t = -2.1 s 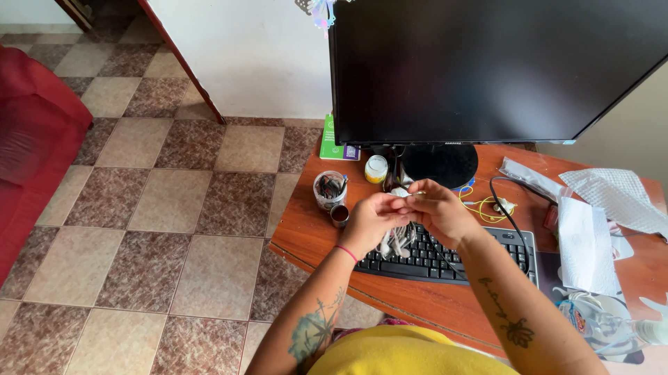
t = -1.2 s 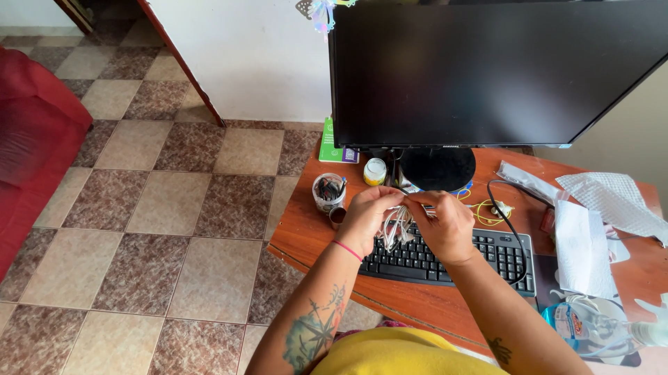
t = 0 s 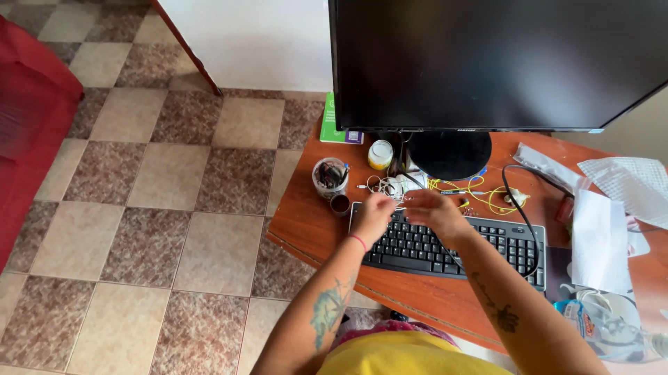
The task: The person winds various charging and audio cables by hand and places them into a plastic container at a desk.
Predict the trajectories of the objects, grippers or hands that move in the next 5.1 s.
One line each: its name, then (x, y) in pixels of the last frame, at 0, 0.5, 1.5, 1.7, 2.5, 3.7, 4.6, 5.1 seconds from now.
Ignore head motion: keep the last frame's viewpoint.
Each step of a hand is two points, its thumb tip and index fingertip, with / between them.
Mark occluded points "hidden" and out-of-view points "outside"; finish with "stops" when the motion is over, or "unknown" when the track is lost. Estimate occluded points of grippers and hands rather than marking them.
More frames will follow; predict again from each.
white wired earphones: (385, 191) (400, 192) (403, 202) (396, 216) (478, 236) (428, 225) (450, 226) (520, 204)
left hand: (397, 202)/(395, 204) (416, 206)/(392, 187) (402, 226)/(402, 212) (398, 214)/(398, 206) (375, 185)/(371, 182) (434, 192)/(421, 191) (384, 168)/(392, 156) (426, 148)/(413, 169)
right hand: (407, 210)/(406, 194) (457, 209)/(465, 196) (416, 201)/(416, 193) (400, 222)/(404, 207) (510, 203)/(502, 205) (432, 210)/(442, 173) (479, 221)/(475, 204) (569, 196)/(552, 195)

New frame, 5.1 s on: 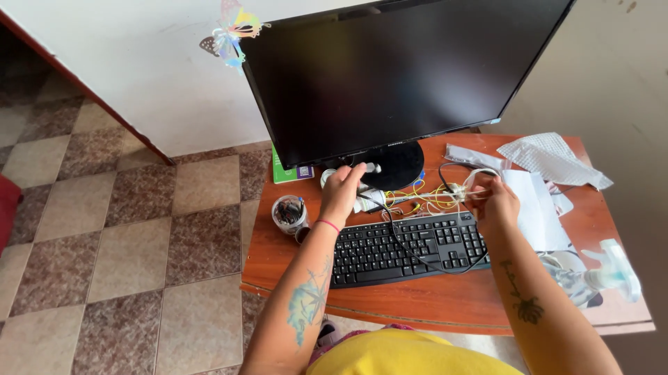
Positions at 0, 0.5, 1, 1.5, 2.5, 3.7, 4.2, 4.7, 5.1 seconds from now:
white wired earphones: (459, 195) (444, 211) (416, 214) (401, 211) (409, 210) (407, 211) (389, 214) (403, 223) (381, 206)
left hand: (366, 167)/(361, 187) (184, 115)/(210, 127) (390, 227)/(380, 232) (394, 194)/(394, 197) (388, 174)/(389, 181) (387, 167)/(403, 184) (343, 158)/(353, 170) (399, 192)/(405, 198) (354, 164)/(364, 176)
right hand: (498, 178)/(485, 181) (492, 192)/(493, 194) (429, 169)/(426, 160) (532, 113)/(541, 102) (484, 135)/(477, 144) (401, 175)/(398, 176) (402, 203)/(398, 195) (395, 202)/(399, 199) (392, 217)/(390, 220)

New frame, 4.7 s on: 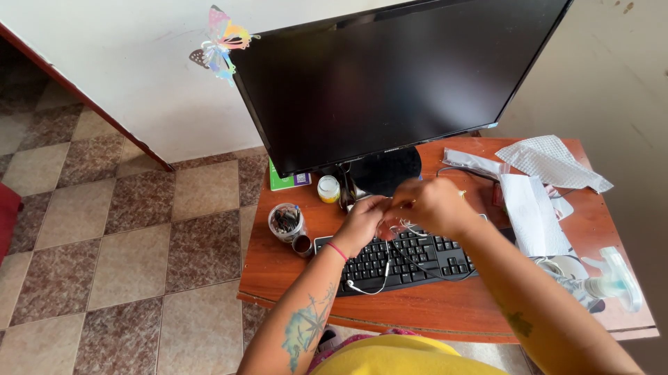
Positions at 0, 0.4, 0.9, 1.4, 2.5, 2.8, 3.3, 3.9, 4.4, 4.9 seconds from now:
white wired earphones: (397, 231) (374, 214) (391, 222) (389, 248) (380, 212) (372, 208) (387, 226) (367, 203) (362, 204) (387, 200)
left hand: (392, 199)/(398, 206) (346, 173)/(357, 184) (377, 194)/(387, 208) (388, 208)/(395, 212) (352, 186)/(365, 197) (335, 181)/(349, 192) (393, 208)/(397, 226) (334, 181)/(342, 193) (316, 177)/(329, 186) (358, 184)/(364, 196)
right hand: (387, 211)/(392, 208) (385, 226)/(384, 229) (400, 200)/(402, 202) (391, 230)/(390, 229) (397, 212)/(402, 228) (385, 235)/(393, 249) (403, 212)/(408, 211) (414, 208)/(418, 233) (415, 227)/(405, 224) (404, 227)/(403, 224)

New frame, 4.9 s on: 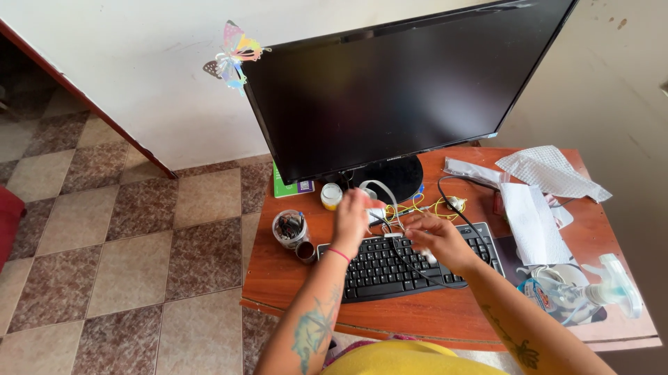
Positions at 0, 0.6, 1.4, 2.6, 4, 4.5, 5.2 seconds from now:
white wired earphones: (388, 206) (389, 211) (394, 205) (397, 221) (386, 214) (388, 209) (360, 214)
left hand: (360, 190)/(366, 202) (387, 201)/(390, 209) (403, 202)/(401, 202) (404, 216)/(395, 217) (387, 204)/(389, 206) (387, 210)/(387, 224) (334, 188)/(348, 197)
right hand: (406, 233)/(404, 231) (414, 211)/(418, 196) (409, 207)/(409, 200) (412, 218)/(414, 209) (434, 209)/(428, 187) (401, 206)/(400, 202) (380, 242)/(379, 239)

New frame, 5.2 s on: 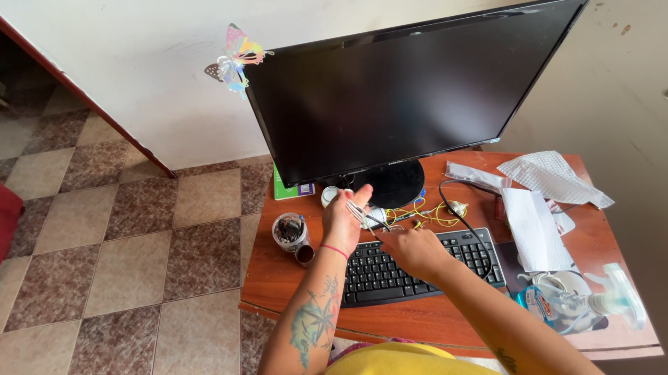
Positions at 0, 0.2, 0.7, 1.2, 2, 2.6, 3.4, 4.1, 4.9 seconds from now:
white wired earphones: (363, 216) (383, 222) (387, 226) (383, 236) (382, 232) (381, 233) (383, 235) (387, 223) (391, 226)
left hand: (338, 189)/(351, 199) (387, 209)/(391, 219) (383, 202)/(388, 222) (382, 200)/(384, 218) (388, 206)/(387, 218) (381, 210)/(384, 220) (387, 211)/(387, 224) (382, 204)/(377, 211) (390, 209)/(391, 218)
right hand: (383, 244)/(382, 241) (387, 226)/(391, 224) (390, 208)/(385, 202) (391, 222)/(393, 204) (387, 218)/(387, 210) (395, 213)/(394, 206) (394, 214)/(397, 208) (382, 219)/(384, 219) (396, 208)/(398, 206)

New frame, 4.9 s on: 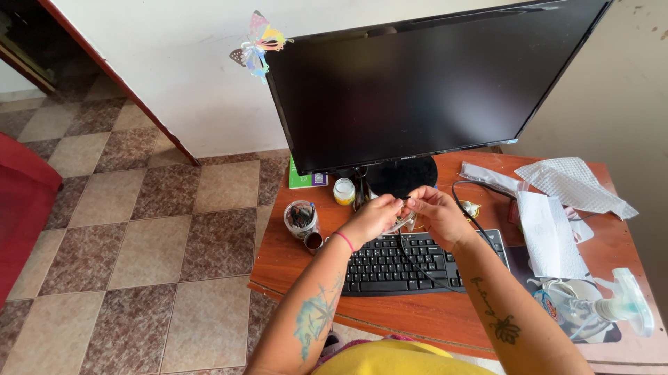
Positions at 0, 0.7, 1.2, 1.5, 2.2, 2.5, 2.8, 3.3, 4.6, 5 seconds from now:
white wired earphones: (401, 219) (392, 211) (395, 227) (405, 215) (422, 214) (424, 213) (416, 218) (410, 217) (406, 219) (405, 219)
small black twist tie: hidden hidden hidden hidden (417, 194) (416, 195) (413, 197) (406, 199) stops
left hand: (401, 202)/(402, 211) (377, 192)/(384, 205) (392, 198)/(388, 215) (390, 195)/(393, 206) (410, 207)/(413, 201) (397, 190)/(409, 194) (411, 207)/(410, 206) (403, 207)/(386, 195) (402, 201)/(403, 191) (400, 213)/(406, 206)
right hand: (407, 201)/(409, 199) (399, 199)/(399, 195) (392, 211)/(390, 201) (405, 199)/(403, 193) (422, 193)/(422, 188) (426, 196)/(425, 191) (413, 201)/(409, 196) (408, 200)/(411, 197) stops

